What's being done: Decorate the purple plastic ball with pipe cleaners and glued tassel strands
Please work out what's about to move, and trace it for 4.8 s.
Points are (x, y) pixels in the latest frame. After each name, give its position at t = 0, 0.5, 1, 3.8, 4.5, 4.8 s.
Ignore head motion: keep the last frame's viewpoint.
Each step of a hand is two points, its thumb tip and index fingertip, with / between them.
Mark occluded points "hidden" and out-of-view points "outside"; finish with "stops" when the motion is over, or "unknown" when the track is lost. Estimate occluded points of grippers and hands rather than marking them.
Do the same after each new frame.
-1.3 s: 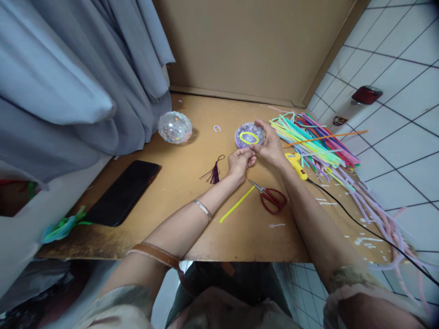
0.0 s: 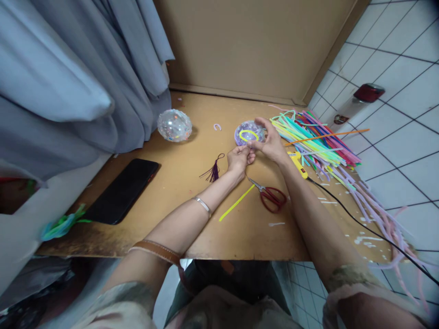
left hand: (251, 147)/(250, 148) (251, 147)/(250, 149) (249, 150)/(250, 150) (242, 142)/(236, 134) (238, 153)/(246, 136) (239, 152)/(244, 134)
right hand: (244, 141)/(251, 120) (256, 130)/(252, 121) (254, 131)/(253, 122) (259, 147)/(257, 133) stops

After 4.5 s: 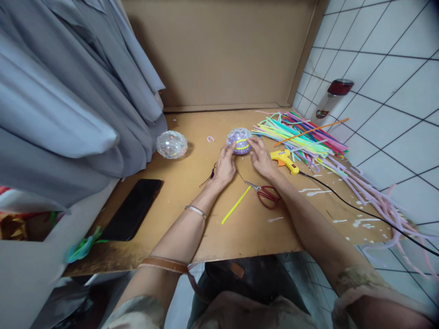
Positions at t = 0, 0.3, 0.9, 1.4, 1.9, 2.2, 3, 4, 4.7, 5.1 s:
right hand: (249, 154)/(241, 141) (250, 153)/(244, 139) (250, 153)/(246, 137) (252, 148)/(248, 146) (238, 168)/(233, 168) (241, 166)/(239, 168) (240, 169)/(238, 170) (245, 169)/(241, 170) (246, 170)/(242, 167) (244, 167)/(242, 168)

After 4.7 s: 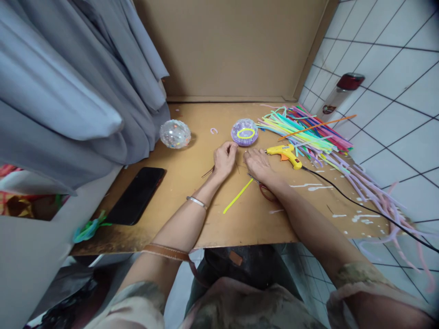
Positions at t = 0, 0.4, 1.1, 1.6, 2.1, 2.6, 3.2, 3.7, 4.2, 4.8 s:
yellow hot glue gun: (285, 154) (285, 154) (285, 154) (285, 154) (285, 154) (285, 154) (285, 154) (285, 154) (282, 150) (279, 139)
left hand: (234, 144)/(237, 151) (234, 144)/(237, 150) (233, 144)/(236, 149) (239, 146)/(241, 150) (238, 146)/(240, 149) (239, 145)/(241, 147) (250, 150)/(247, 151) (251, 151)/(246, 154) (250, 152)/(247, 155) (247, 148)/(243, 151)
right hand: (249, 163)/(244, 160) (247, 159)/(244, 161) (249, 152)/(246, 154) (248, 152)/(247, 156) (245, 160)/(241, 162) (247, 150)/(247, 153) (247, 146)/(249, 148) (250, 144)/(252, 148) (276, 155)/(292, 152) (273, 146)/(284, 143)

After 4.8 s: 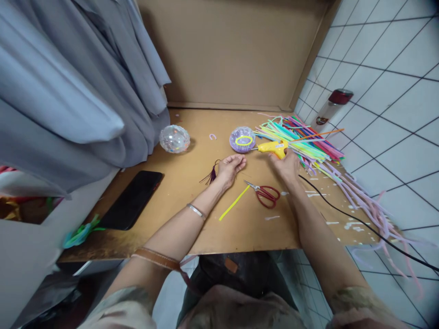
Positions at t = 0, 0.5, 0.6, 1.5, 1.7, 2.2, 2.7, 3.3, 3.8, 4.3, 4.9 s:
yellow hot glue gun: (276, 148) (272, 148) (270, 149) (269, 149) (269, 148) (268, 149) (269, 148) (269, 148) (269, 148) (275, 146) (281, 155)
right hand: (270, 154)/(280, 151) (269, 157)/(274, 154) (269, 157)/(274, 154) (269, 157)/(274, 154) (269, 157)/(274, 154) (270, 158)/(274, 153) (270, 157)/(274, 153) (269, 158)/(273, 154) (269, 157)/(273, 154) (269, 154)/(276, 153) (280, 160)/(288, 159)

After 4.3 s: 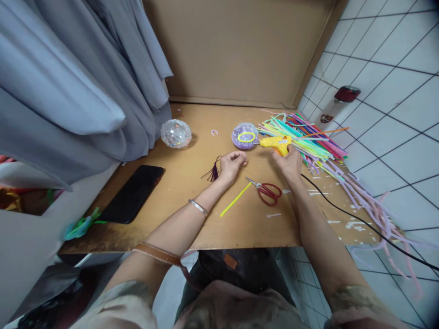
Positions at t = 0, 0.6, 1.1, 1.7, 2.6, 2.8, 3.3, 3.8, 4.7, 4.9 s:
yellow hot glue gun: (278, 143) (284, 153) (285, 152) (289, 157) stops
left hand: (249, 154)/(245, 157) (249, 154)/(245, 156) (252, 148)/(246, 151) (254, 145)/(251, 150) (250, 145)/(248, 148) (250, 146)/(248, 148) (248, 147)/(248, 147) (249, 146)/(248, 147) (247, 149)/(245, 147) (246, 149)/(243, 147)
right hand: (272, 151)/(279, 151) (282, 158)/(290, 157) (282, 147)/(286, 142) (252, 125)/(254, 118) (248, 132)/(252, 120) stops

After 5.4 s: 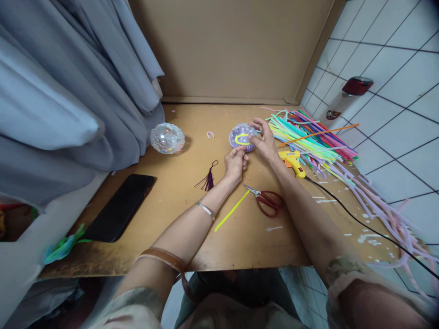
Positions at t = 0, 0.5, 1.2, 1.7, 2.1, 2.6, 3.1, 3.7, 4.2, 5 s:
left hand: (245, 151)/(247, 148) (244, 152)/(242, 151) (243, 153)/(244, 150) (243, 153)/(244, 150) (242, 154)/(242, 150) (245, 151)/(245, 149) (243, 152)/(242, 151) (246, 152)/(246, 150) (245, 153)/(245, 151) (236, 151)/(237, 151)
right hand: (246, 136)/(251, 121) (246, 135)/(251, 120) (247, 135)/(252, 121) (246, 135)/(252, 121) (247, 135)/(253, 121) (246, 136)/(252, 121) (245, 138)/(252, 122) (246, 138)/(251, 122) (246, 139)/(252, 121) (254, 131)/(254, 134)

